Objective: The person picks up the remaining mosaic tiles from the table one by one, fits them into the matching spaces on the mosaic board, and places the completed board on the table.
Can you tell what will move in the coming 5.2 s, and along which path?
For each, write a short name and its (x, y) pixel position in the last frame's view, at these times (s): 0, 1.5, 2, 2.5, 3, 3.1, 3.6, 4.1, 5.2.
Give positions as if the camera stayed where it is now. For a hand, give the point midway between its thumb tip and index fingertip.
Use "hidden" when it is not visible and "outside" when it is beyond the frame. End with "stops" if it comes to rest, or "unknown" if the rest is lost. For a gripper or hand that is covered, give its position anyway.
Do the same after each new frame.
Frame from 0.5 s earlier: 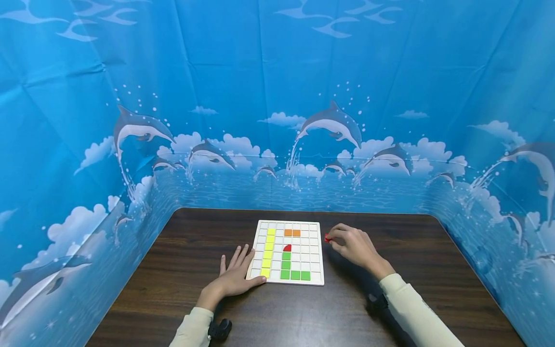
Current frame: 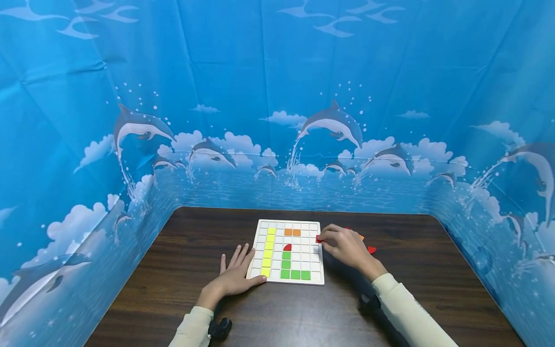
red square tile: (319, 239) (299, 245) stops
right hand: (314, 243) (293, 249) (290, 250) (291, 252) (293, 252) (294, 252) (301, 252) (318, 251) (366, 249)

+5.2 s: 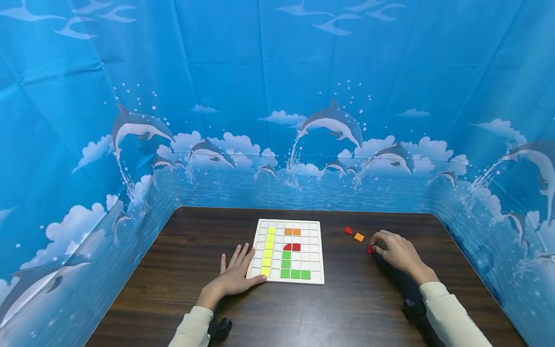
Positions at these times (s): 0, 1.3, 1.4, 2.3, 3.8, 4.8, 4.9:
red quarter-circle tile: (371, 250) (370, 251) (369, 251) (364, 252) (343, 248) (325, 248) (322, 248)
right hand: (366, 248) (364, 253) (364, 253) (358, 253) (337, 250) (318, 250) (316, 251)

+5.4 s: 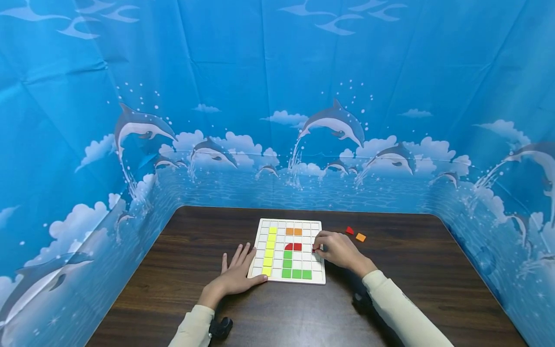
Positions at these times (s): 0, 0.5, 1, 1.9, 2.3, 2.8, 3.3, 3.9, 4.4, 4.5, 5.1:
right hand: (308, 253) (303, 251) (298, 251) (300, 251) (301, 252) (302, 252) (307, 249) (325, 245) (343, 242) (345, 241) (353, 238)

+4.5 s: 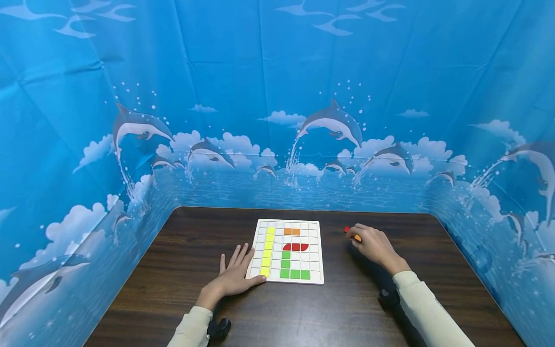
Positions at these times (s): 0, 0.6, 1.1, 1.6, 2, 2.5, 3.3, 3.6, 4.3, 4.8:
orange square tile: (358, 237) (357, 237) (358, 237) (358, 237) (358, 237) (355, 238) (343, 235) (335, 234) (316, 234) (307, 236)
right hand: (343, 241) (351, 237) (352, 240) (353, 242) (353, 242) (351, 242) (340, 240) (332, 239) (309, 239) (299, 241)

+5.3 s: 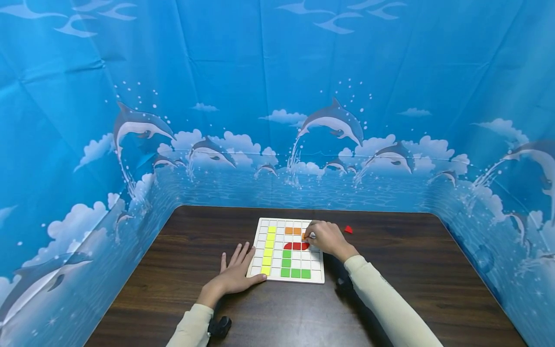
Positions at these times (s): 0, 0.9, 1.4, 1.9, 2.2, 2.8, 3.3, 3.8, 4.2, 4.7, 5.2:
right hand: (299, 240) (299, 243) (298, 244) (297, 244) (299, 242) (312, 238) (326, 235) (338, 233) (342, 231) stops

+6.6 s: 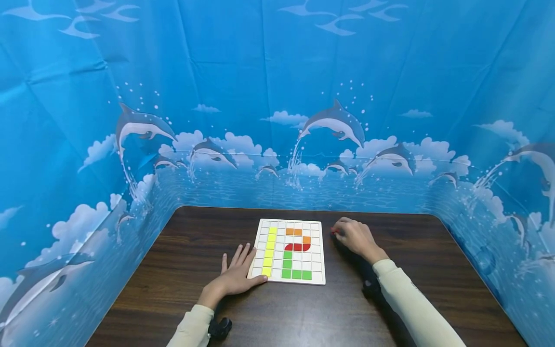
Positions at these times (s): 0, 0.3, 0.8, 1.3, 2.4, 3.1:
red quarter-circle tile: (334, 231) (328, 230) (321, 229) (315, 228) (306, 232) (305, 232)
right hand: (329, 234) (323, 235) (315, 233) (309, 231) (299, 233) (300, 235)

